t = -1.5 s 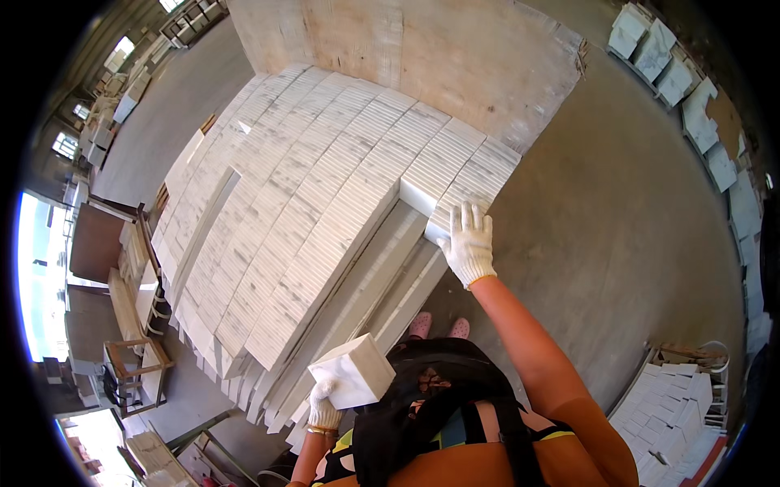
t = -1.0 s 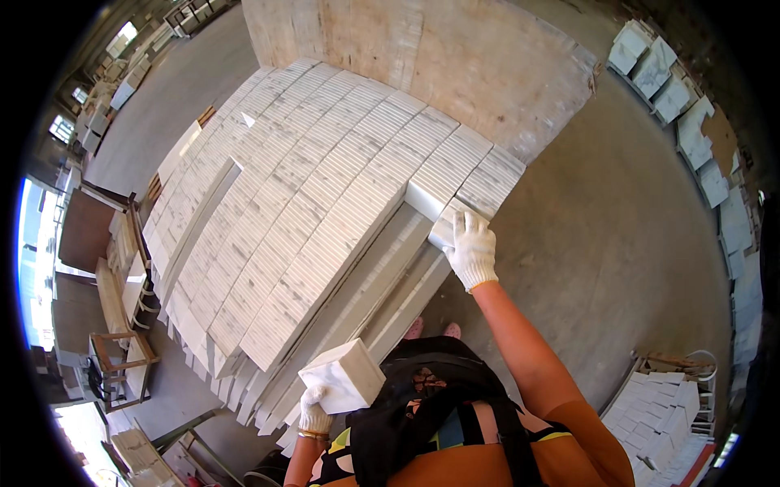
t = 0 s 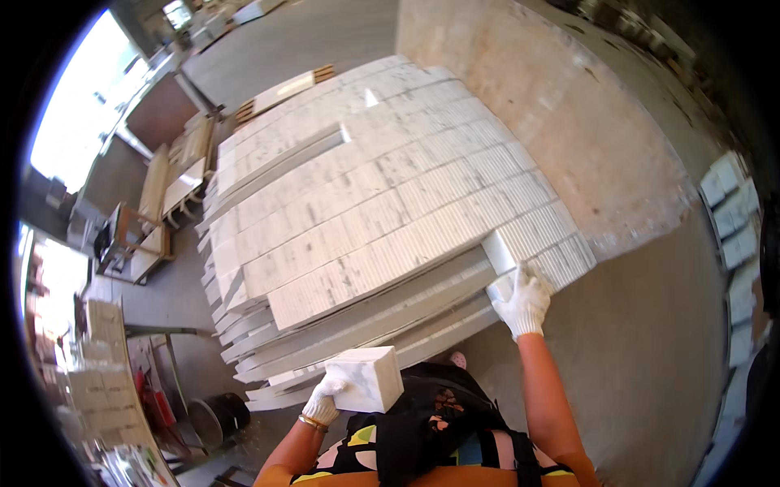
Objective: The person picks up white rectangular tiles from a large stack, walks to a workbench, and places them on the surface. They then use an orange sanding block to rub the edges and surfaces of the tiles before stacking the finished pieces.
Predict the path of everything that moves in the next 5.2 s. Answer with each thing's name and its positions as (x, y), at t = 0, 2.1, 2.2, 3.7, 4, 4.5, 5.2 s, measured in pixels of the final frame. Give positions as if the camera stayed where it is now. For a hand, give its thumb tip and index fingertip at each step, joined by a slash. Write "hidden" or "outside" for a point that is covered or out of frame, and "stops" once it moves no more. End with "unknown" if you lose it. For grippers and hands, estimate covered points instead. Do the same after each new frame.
stack of white marble tiles: (364, 379) outside outside (153, 479) (144, 454) (143, 450) (144, 459)
stack of white marble tiles: (512, 286) (215, 458) (207, 467) (179, 469) (183, 478) (168, 475) (130, 463)
left hand: (343, 386)/(354, 362) outside outside (150, 485)/(150, 478) (141, 460)/(143, 455) (138, 455)/(143, 450) (146, 473)/(154, 469)
right hand: (495, 297)/(520, 258) (209, 460)/(202, 436) (201, 469)/(196, 447) (171, 470)/(175, 454) (174, 481)/(180, 466) (159, 479)/(164, 462) (124, 458)/(127, 452)

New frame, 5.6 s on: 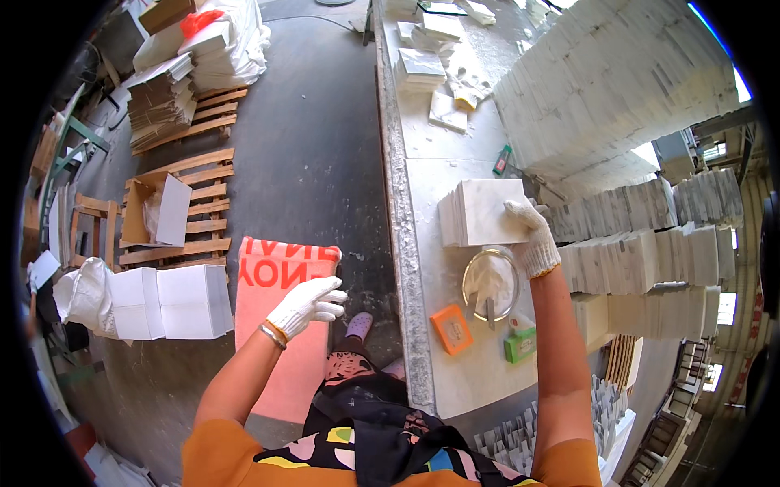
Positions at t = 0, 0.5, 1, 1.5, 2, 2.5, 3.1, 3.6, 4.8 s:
left hand: (331, 278)/(339, 285) (331, 297)/(337, 303) (350, 310)/(354, 313) (428, 403)/(423, 404) outside/(480, 484) outside outside outside outside
right hand: (512, 204)/(504, 190) (511, 200)/(501, 190) (554, 269)/(549, 236) (508, 472)/(515, 458) outside outside outside outside outside

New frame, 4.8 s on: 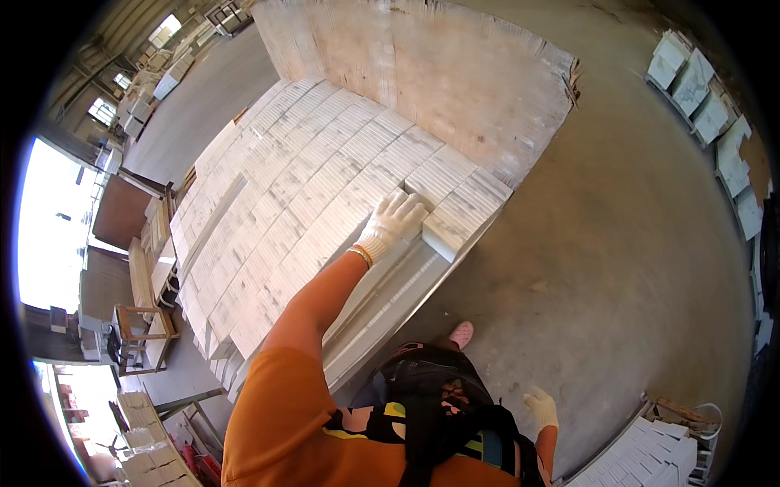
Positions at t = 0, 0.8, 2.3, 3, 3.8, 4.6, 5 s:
stack of white marble tiles: (409, 205) (412, 210) (394, 238) outside outside outside outside
stack of white marble tiles: (445, 234) (445, 234) (436, 227) (354, 369) (298, 459) outside outside
left hand: (407, 227)/(421, 206) (409, 229)/(429, 210) (384, 257)/(381, 229) outside/(379, 483) outside outside outside
right hand: (526, 395)/(532, 386) (439, 262)/(455, 225) (433, 244)/(442, 209) (461, 213)/(454, 189) (294, 459)/(288, 451) outside outside

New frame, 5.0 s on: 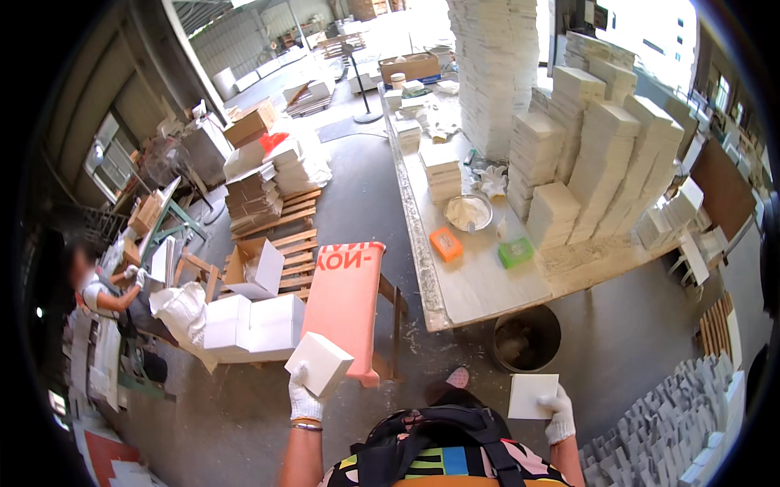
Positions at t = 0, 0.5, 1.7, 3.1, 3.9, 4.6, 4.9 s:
stack of white marble tiles: (319, 364) (341, 216) (454, 146) (424, 140) (424, 140) hidden hidden
stack of white marble tiles: (533, 396) (537, 359) (482, 405) (447, 127) (445, 140) stops
left hand: (301, 365)/(310, 352) (324, 219)/(333, 220) (445, 158)/(452, 161) (434, 181)/(431, 169) (433, 181)/(431, 168) (392, 168)/(390, 167) (408, 153)/(406, 147)
right hand: (544, 398)/(544, 379) (548, 371)/(551, 355) (485, 412)/(488, 423) (461, 124)/(464, 130) (463, 132)/(475, 136) (547, 352)/(567, 347) outside

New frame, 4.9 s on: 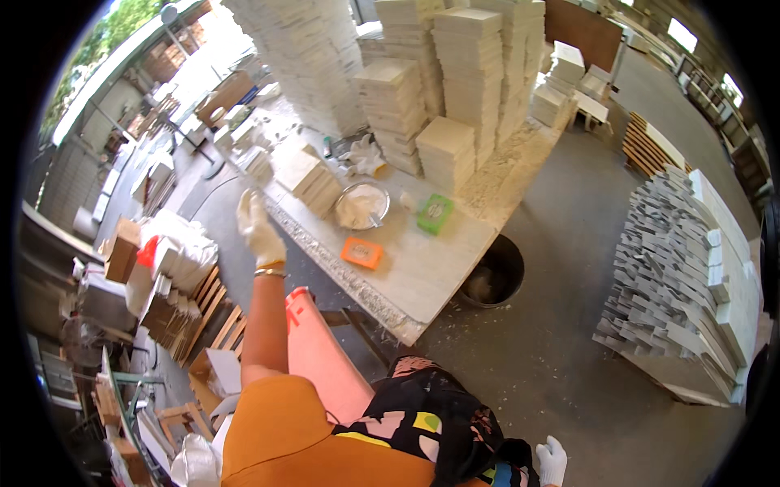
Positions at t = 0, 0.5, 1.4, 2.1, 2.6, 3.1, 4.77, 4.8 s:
stack of grey-veined marble tiles: hidden hidden (738, 385) (738, 385) (738, 385) (738, 385) (707, 445) (707, 446)
left hand: (258, 201)/(252, 194) (576, 381)/(583, 365) (670, 412)/(669, 405) (724, 383)/(726, 377) (739, 374)/(747, 369) (738, 370)/(742, 371) (741, 373)/(745, 366) (742, 373)/(746, 364)
right hand: (540, 447)/(550, 438) (568, 462)/(574, 455) (610, 486)/outside (681, 451)/(677, 456) (727, 408)/(731, 409) (733, 387)/(740, 384) (706, 447)/(705, 449) (706, 447)/(705, 449)

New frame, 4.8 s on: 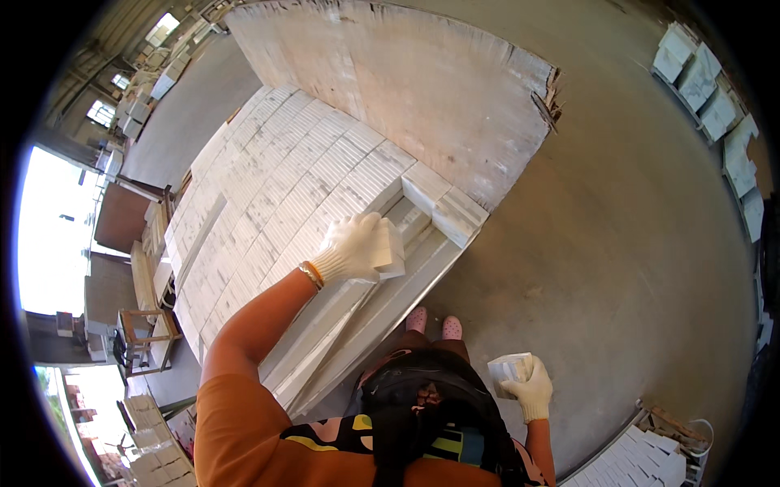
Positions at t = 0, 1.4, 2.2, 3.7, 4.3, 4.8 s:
stack of white marble tiles: (386, 248) outside outside outside stops
stack of grey-veined marble tiles: (511, 374) (311, 467) outside outside outside outside
left hand: (374, 274)/(374, 225) outside outside outside outside outside
right hand: (508, 383)/(527, 360) (310, 469)/(298, 459) outside outside outside outside

